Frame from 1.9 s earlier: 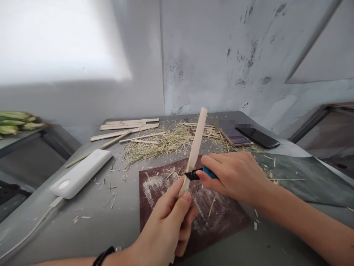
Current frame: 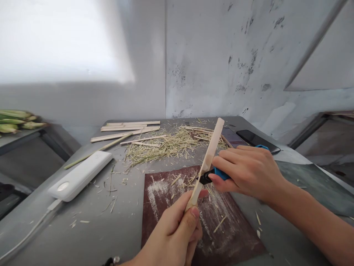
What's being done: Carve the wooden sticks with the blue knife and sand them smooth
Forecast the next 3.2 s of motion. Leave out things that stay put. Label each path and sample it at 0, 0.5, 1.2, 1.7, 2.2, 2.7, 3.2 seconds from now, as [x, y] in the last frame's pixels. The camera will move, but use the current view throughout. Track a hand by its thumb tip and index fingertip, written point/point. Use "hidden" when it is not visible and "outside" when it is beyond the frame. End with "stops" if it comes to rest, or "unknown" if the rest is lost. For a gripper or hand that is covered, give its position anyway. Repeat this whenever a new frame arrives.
flat bamboo stick: [205, 168] [208, 177] [199, 162] [199, 162] [203, 166] [203, 164] [207, 166]
blue utility knife: [220, 174] [233, 145] [211, 180] [216, 168] [241, 143] [217, 170] [241, 147]
left hand: [205, 200]/[208, 196] [206, 205]/[209, 201] [203, 192]/[202, 203] [200, 191]/[202, 187] [198, 194]/[206, 192] [197, 191]/[204, 199] [197, 197]/[207, 199]
right hand: [208, 173]/[220, 169] [233, 138]/[242, 143] [202, 177]/[214, 176] [204, 165]/[223, 169] [234, 138]/[242, 143] [203, 169]/[218, 168] [233, 143]/[242, 149]

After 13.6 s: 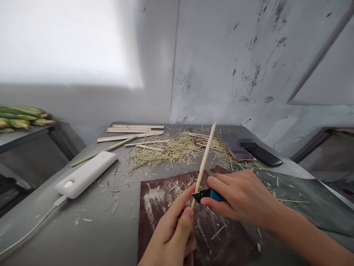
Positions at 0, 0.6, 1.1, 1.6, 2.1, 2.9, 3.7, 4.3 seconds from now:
flat bamboo stick: [200, 179] [200, 177] [202, 178] [192, 193] [183, 197] [186, 194] [185, 188] [185, 189]
blue utility knife: [215, 195] [216, 185] [223, 178] [216, 177] [207, 182] [216, 175] [215, 179] [205, 191]
left hand: [196, 205]/[195, 189] [193, 205]/[193, 188] [196, 202]/[198, 189] [191, 189]/[201, 199] [184, 184]/[195, 204] [191, 188]/[198, 206] [189, 182]/[189, 195] [185, 180]/[190, 196]
right hand: [201, 201]/[216, 195] [203, 192]/[221, 182] [209, 185]/[227, 175] [203, 185]/[214, 175] [197, 187]/[202, 180] [205, 186]/[216, 175] [205, 184]/[207, 178] [194, 199]/[198, 191]

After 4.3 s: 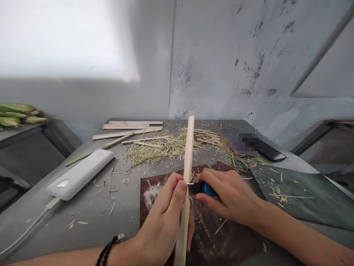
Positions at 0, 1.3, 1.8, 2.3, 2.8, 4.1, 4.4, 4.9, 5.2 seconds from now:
flat bamboo stick: [186, 188] [195, 189] [193, 190] [192, 191] [194, 190] [206, 197] [196, 194] [195, 192] [207, 198]
blue utility knife: [208, 189] [219, 179] [230, 179] [216, 190] [216, 184] [232, 166] [218, 187] [216, 186] [236, 152]
left hand: [186, 179]/[192, 195] [193, 185]/[194, 205] [194, 187]/[195, 204] [194, 183]/[192, 202] [194, 183]/[193, 203] [205, 198]/[204, 221] [196, 190]/[196, 210] [197, 188]/[193, 207] [203, 198]/[197, 221]
right hand: [196, 199]/[200, 189] [204, 183]/[211, 175] [217, 185]/[219, 177] [205, 198]/[210, 187] [203, 189]/[210, 181] [220, 170]/[221, 166] [209, 194]/[212, 186] [204, 193]/[211, 185] [220, 157]/[223, 157]

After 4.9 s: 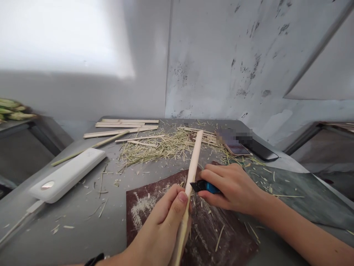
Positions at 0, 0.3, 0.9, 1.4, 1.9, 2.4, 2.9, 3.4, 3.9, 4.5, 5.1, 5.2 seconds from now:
flat bamboo stick: [188, 194] [200, 200] [188, 194] [181, 211] [162, 131] [174, 178] [185, 174] [192, 176] [184, 173] [191, 175] [179, 180] [179, 182]
blue utility knife: [210, 188] [230, 153] [210, 193] [243, 170] [216, 168] [210, 169] [208, 189] [211, 188] [218, 185] [211, 189] [196, 184] [195, 185]
left hand: [190, 190]/[187, 209] [196, 201]/[190, 224] [190, 191]/[185, 211] [202, 189]/[194, 205] [188, 168]/[192, 158] [176, 161]/[175, 174] [181, 171]/[186, 194] [187, 180]/[192, 204] [183, 176]/[190, 200] [188, 180]/[192, 206] [184, 178]/[183, 203] [183, 179]/[184, 202]
right hand: [197, 195]/[205, 186] [215, 158]/[218, 157] [201, 201]/[205, 191] [218, 172]/[220, 155] [196, 171]/[196, 167] [195, 175]/[190, 167] [197, 201]/[198, 190] [198, 199]/[201, 187] [204, 200]/[210, 184] [196, 198]/[199, 190] [183, 190]/[194, 185] [184, 189]/[195, 185]

